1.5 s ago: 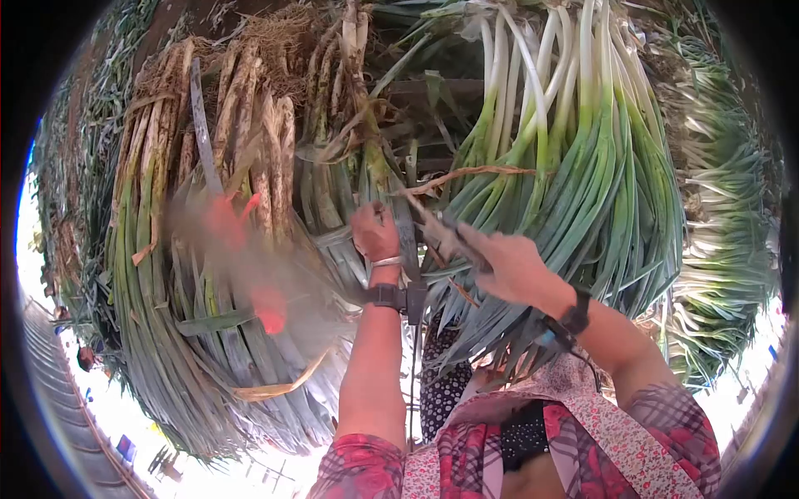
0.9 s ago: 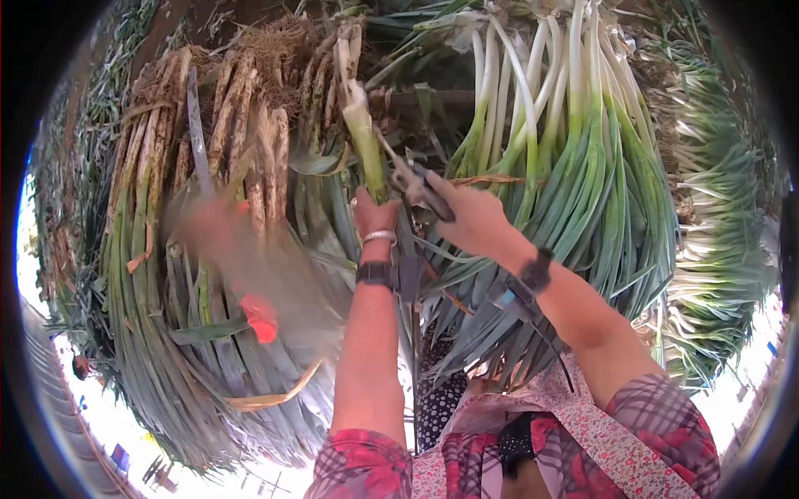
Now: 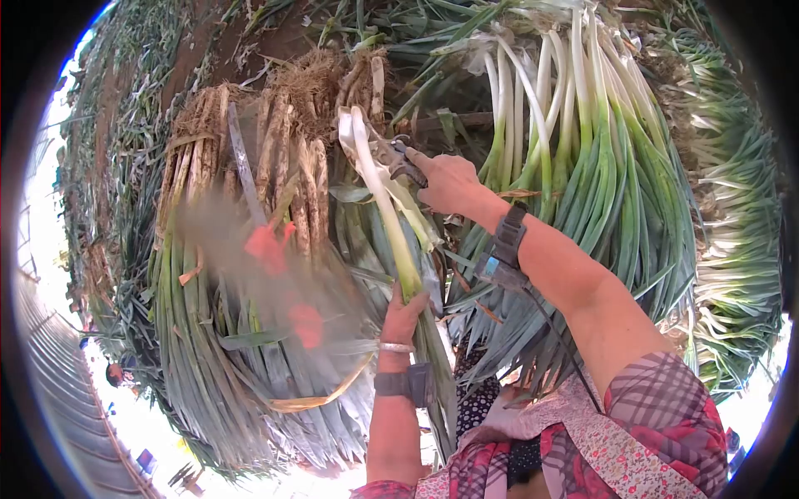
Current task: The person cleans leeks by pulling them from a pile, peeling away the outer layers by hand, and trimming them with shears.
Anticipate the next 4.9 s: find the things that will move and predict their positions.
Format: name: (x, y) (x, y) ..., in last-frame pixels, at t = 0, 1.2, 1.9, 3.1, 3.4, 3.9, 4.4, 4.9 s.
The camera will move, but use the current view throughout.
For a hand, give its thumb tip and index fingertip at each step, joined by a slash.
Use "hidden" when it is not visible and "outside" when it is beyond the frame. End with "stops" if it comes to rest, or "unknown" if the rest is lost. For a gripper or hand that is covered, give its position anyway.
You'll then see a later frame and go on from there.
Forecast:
metal shears with dark handle: (399, 162) (608, 332) (551, 288) (478, 238) (470, 194) (474, 260) (463, 226) (440, 162)
peeled outer leek leaves: hidden (415, 198) (443, 83) stops
curved leek: hidden hidden hidden (418, 178) (421, 180) (415, 193) (430, 228) (429, 229)
left hand: (426, 294)/(413, 274) (419, 132)/(406, 109) (384, 175)/(366, 168) (443, 214)/(419, 202) (444, 212)/(423, 214) (440, 232)/(425, 230) (450, 256)/(436, 253) (447, 260)/(436, 250)
right hand: (427, 190)/(413, 149) (621, 369)/(617, 324) (586, 319)/(567, 271) (515, 267)/(493, 226) (502, 239)/(483, 193) (513, 288)/(489, 245) (498, 262)/(477, 215) (468, 195)/(454, 152)

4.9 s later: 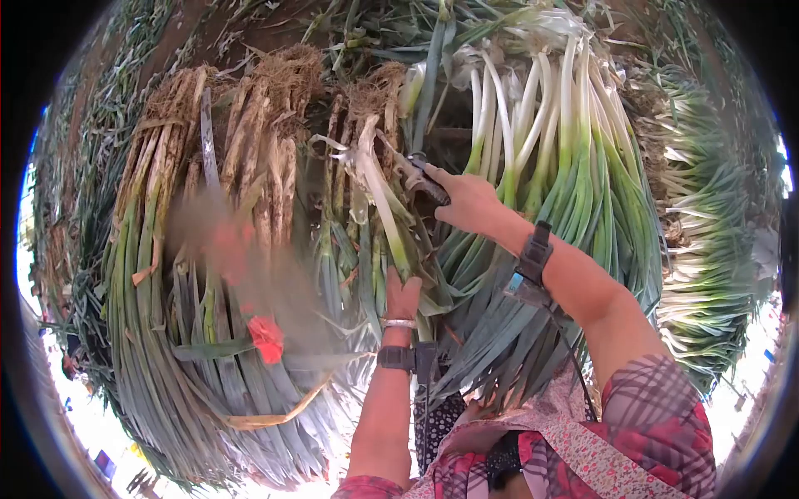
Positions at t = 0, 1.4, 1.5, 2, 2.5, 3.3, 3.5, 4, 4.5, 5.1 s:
metal shears with dark handle: (418, 176) (510, 222) (501, 262) (487, 289) (463, 270) (470, 272) (466, 273) (466, 254) (451, 194) (459, 162)
curved leek: (396, 243) (496, 222) stops
slender leek: hidden (433, 216) (432, 214) (425, 217) (412, 221) (416, 226) (416, 224) (422, 220) (421, 224) (416, 225)
left hand: (414, 277)/(403, 266) (440, 241)/(414, 233) (442, 244)/(416, 234) (437, 237)/(416, 236) (422, 246)/(396, 235) (423, 253)/(409, 247) (421, 254)/(410, 246) (425, 253)/(416, 241) (419, 255)/(413, 245) (422, 257)/(408, 244)
right hand: (444, 212)/(433, 167) (538, 256)/(523, 209) (532, 284)/(513, 240) (518, 316)/(506, 272) (490, 305)/(476, 259) (491, 305)/(486, 263) (488, 304)/(484, 259) (492, 297)/(480, 247) (474, 233)/(466, 184) (481, 198)/(469, 155)

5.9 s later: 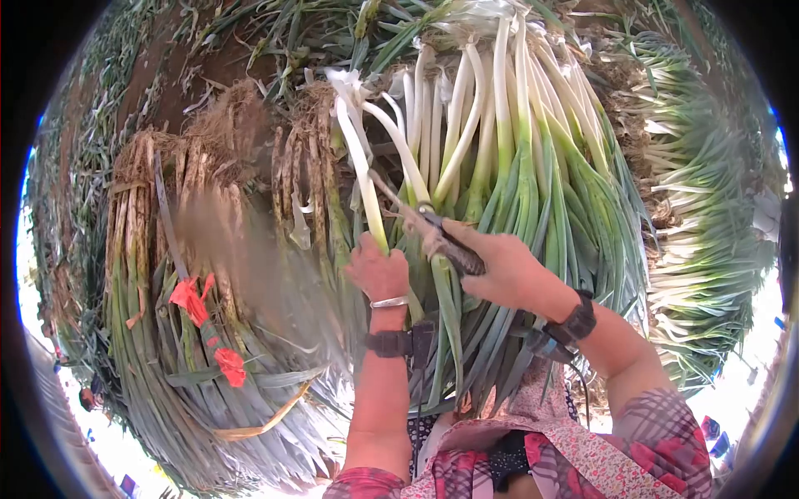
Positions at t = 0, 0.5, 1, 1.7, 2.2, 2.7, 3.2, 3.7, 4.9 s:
metal shears with dark handle: (439, 237) (474, 213) (383, 276) (373, 280) (375, 296) (365, 233) (355, 214) (348, 214) (357, 300)
slender leek: (375, 222) (436, 204) (413, 202) (413, 202) (413, 202) (413, 202) (413, 202) (413, 202) hidden
thick leek: hidden (338, 229) (335, 225) (338, 228) (344, 230) (342, 255) (342, 266) (321, 280) (372, 261)
left hand: (389, 254)/(375, 242) (488, 245)/(471, 218) (355, 247)/(334, 242) (361, 256)/(336, 249) (361, 259)/(341, 254) (364, 283)/(346, 278) (363, 293)/(355, 287) (331, 308)/(342, 283) (340, 288)/(319, 282)
right hand: (471, 278)/(453, 226) (495, 249)/(478, 199) (418, 304)/(399, 260) (403, 313)/(386, 271) (406, 321)/(389, 279) (393, 272)/(377, 225) (374, 246)/(364, 200) (375, 247)/(361, 202) (389, 324)/(366, 288)

